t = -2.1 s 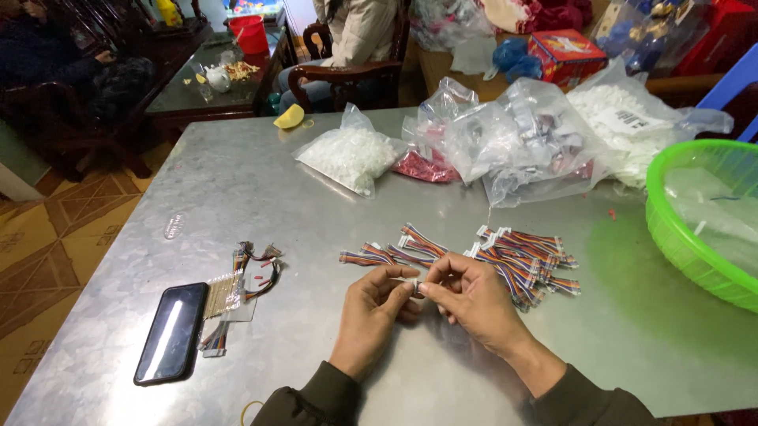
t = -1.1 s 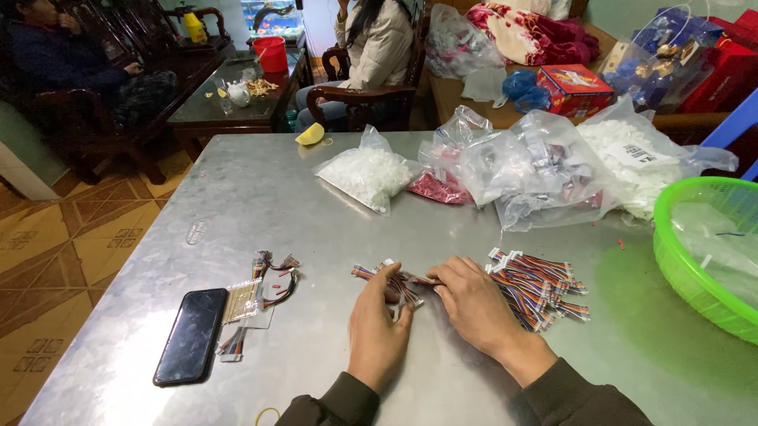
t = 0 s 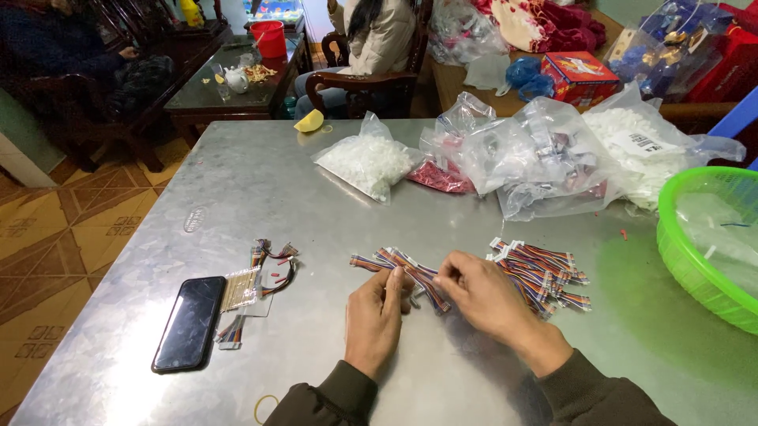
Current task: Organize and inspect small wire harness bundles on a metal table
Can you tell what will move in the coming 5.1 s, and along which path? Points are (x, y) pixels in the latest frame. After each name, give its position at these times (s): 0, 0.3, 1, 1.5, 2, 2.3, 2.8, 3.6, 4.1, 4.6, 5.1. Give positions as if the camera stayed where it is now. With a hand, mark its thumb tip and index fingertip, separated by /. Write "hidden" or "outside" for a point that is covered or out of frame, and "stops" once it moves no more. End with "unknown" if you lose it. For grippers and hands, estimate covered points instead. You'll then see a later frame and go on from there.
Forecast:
multicolored wire harness: (426, 285) (429, 286) (457, 261) (449, 273) (446, 289) (434, 274) (461, 277) (458, 281) stops
multicolored wire harness: (415, 267) (415, 265) (428, 251) stops
small white connector housing: (415, 304) (415, 304) (415, 304) (415, 304) (415, 304) (415, 304) (415, 304) (434, 296) (430, 290) (426, 285) (423, 277)
left hand: (397, 268)/(413, 291) (403, 271)/(422, 280) (408, 297)/(410, 263) (434, 290)/(432, 306) (444, 308)/(438, 322) (429, 291)/(428, 308) (407, 290)/(418, 283) (425, 306)/(417, 303) (417, 301)/(405, 308) (428, 290)/(427, 280) (418, 280)/(426, 273)
right hand: (438, 278)/(447, 286) (442, 306)/(447, 291) (465, 278)/(467, 283) (438, 289)/(437, 290) (437, 284)/(444, 295) (447, 271)/(450, 279) (454, 266)/(456, 264) (443, 277)/(445, 285) (444, 285)/(448, 282) (440, 286)/(445, 287) (434, 287)/(430, 286)

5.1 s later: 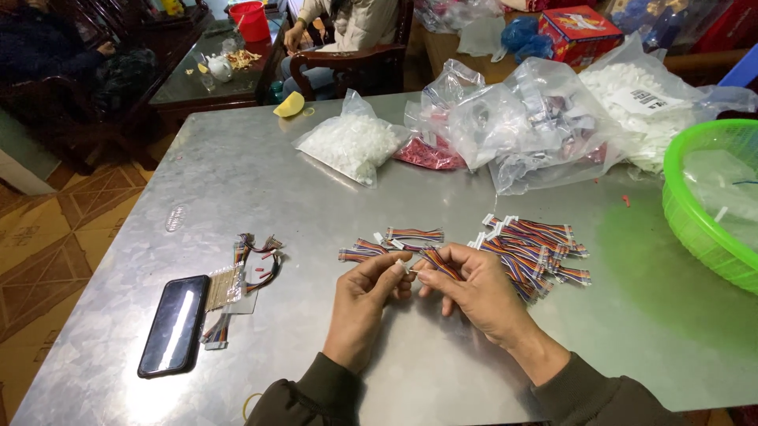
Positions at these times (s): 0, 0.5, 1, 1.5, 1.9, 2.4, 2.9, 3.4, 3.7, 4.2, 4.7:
multicolored wire harness: (441, 264) (439, 268) (439, 269) (438, 271) (427, 271) (428, 268) (438, 264) (432, 268) (426, 270) (432, 266) (436, 266)
small white connector housing: (402, 264) (404, 267) (402, 266) (408, 268) (409, 272) stops
left hand: (400, 266)/(410, 257) (404, 270)/(415, 253) (400, 267)/(412, 258) (407, 272)/(415, 259) (403, 273)/(411, 263) (409, 270)/(410, 274) (411, 277)/(413, 258) (412, 279)/(413, 262) (409, 277)/(411, 264) (411, 273)/(415, 269) (408, 277)/(414, 261)
right hand: (418, 271)/(415, 271) (416, 279)/(420, 279) (417, 278)/(420, 280) (416, 278)/(421, 282) (416, 281)/(418, 287) (416, 278)/(421, 278) (427, 275)/(428, 278) (418, 280)/(421, 278) (417, 278)/(422, 281) stops

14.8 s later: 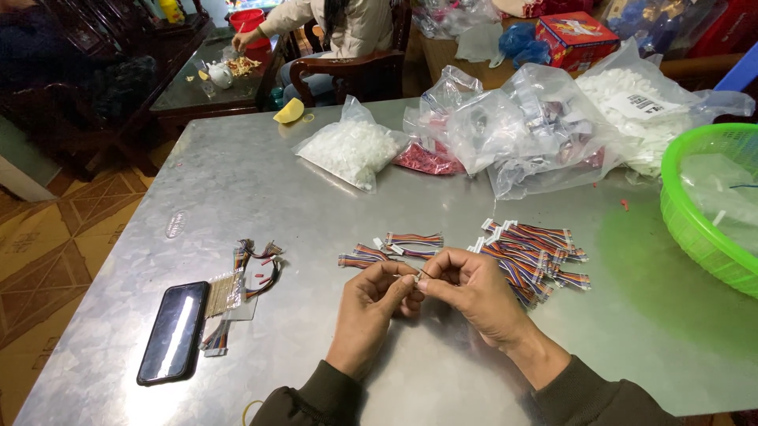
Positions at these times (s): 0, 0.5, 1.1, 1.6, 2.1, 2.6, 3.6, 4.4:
multicolored wire harness: (431, 276) (439, 277) (435, 278) (438, 283) (439, 283) (446, 280) hidden hidden
multicolored wire harness: (415, 239) (415, 239) (415, 239) (415, 239) (415, 239) (415, 239) (407, 265) (401, 264)
left hand: (413, 277)/(416, 282) (408, 280)/(416, 271) (408, 281)/(415, 273) (409, 283)/(416, 275) (408, 283)/(416, 273) (413, 283)/(419, 263) (391, 294)/(394, 256) (395, 274)/(396, 270)
right hand: (419, 283)/(427, 285) (420, 283)/(434, 286) (421, 281)/(425, 281) (425, 285)/(435, 290) (423, 287)/(432, 291) (426, 284)/(439, 285) (425, 273)/(413, 259) (431, 266)/(414, 257)

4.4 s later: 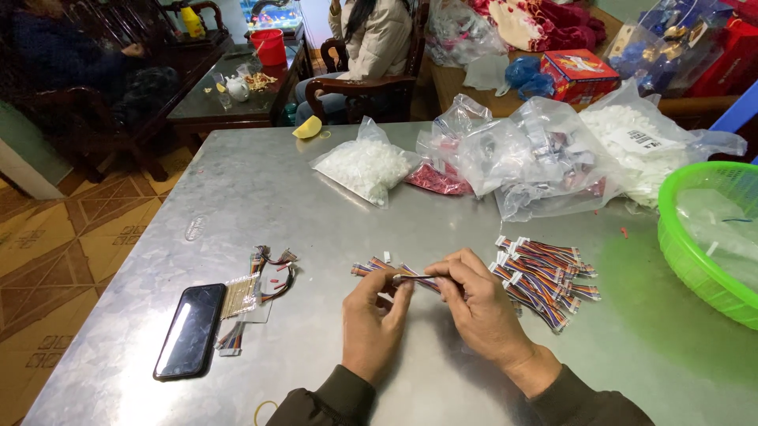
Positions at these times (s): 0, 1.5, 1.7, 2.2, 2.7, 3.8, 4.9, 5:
multicolored wire harness: (415, 277) (438, 286) (431, 280) (460, 278) (454, 269) (447, 277) (450, 284) (450, 284)
small white connector housing: (427, 261) (427, 261) (427, 261) (427, 261) (437, 287) hidden (430, 276) (430, 276)
left hand: (407, 286)/(409, 282) (430, 302)/(417, 266) (428, 300)/(413, 261) (397, 294)/(407, 274) (415, 304)/(415, 297) (417, 295)/(415, 298) (412, 285)/(418, 272) (413, 285)/(419, 274)
right hand: (442, 280)/(426, 271) (447, 272)/(448, 283) (458, 264)/(452, 275) (455, 265)/(455, 278) (447, 283)/(453, 284) (437, 287)/(439, 288) (432, 292)/(428, 290) (432, 292)/(430, 291)

